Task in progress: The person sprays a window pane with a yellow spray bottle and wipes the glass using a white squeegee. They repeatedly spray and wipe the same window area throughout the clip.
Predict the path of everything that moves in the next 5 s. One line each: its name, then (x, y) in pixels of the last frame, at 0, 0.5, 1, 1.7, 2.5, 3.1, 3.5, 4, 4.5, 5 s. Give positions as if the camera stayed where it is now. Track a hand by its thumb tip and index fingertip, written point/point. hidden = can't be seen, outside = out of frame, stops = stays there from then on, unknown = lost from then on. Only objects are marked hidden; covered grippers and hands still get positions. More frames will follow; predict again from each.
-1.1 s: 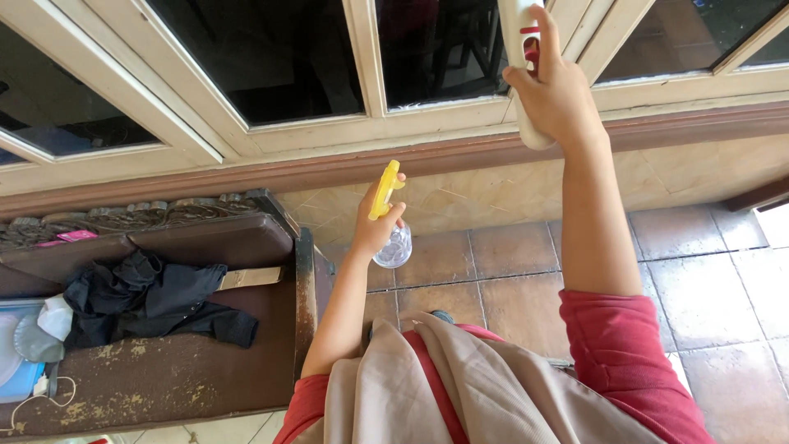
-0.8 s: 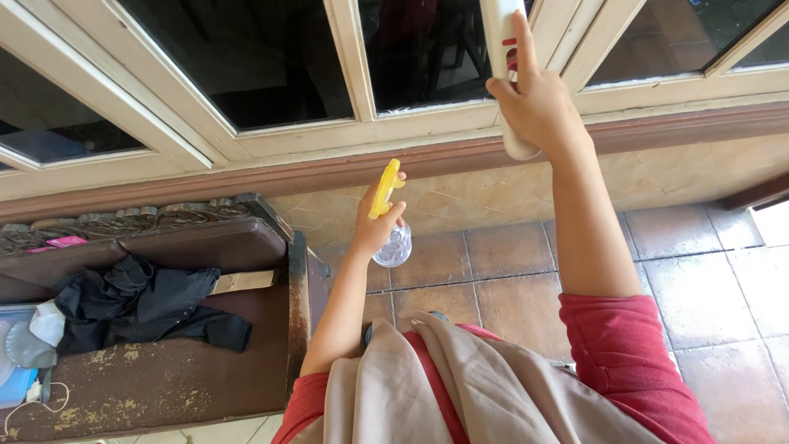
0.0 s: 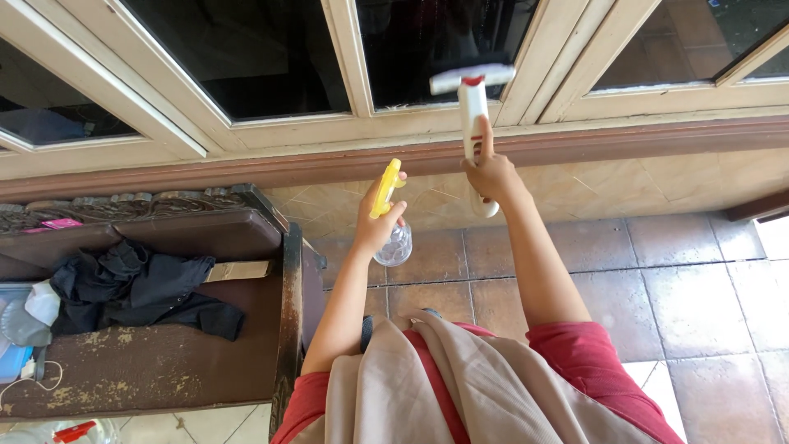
clear spray bottle with yellow trigger: (390, 218) (382, 222) (378, 217) (370, 216) (380, 223) (376, 232) (367, 237) (350, 243) stops
white squeegee with red accents: (476, 130) (484, 144) (520, 85) (539, 42) (489, 125) (474, 155) (451, 116) (423, 45) (417, 66) (412, 106)
left hand: (404, 203)/(395, 168) (398, 206)/(388, 173) (392, 206)/(386, 169) (384, 207)/(385, 170) (396, 210)/(393, 175) (391, 216)/(384, 185) (380, 221)/(372, 190) (361, 230)/(350, 193) stops
right hand: (466, 162)/(483, 119) (473, 172)/(497, 155) (505, 105)/(527, 44) (521, 63)/outside (465, 136)/(482, 94) (463, 174)/(471, 178) (442, 154)/(445, 131) (421, 66)/(412, 35) (410, 83)/(438, 22) (403, 130)/(428, 75)

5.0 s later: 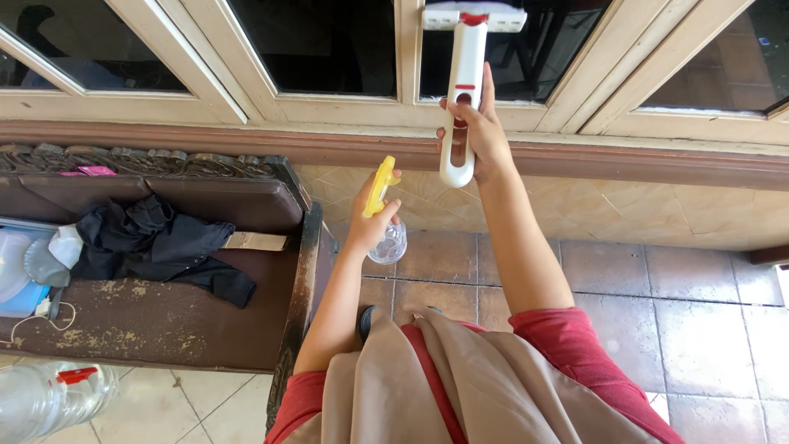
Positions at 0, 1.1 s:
white squeegee with red accents: (465, 89) (449, 141)
right hand: (453, 111)/(486, 60) (444, 148)/(456, 137)

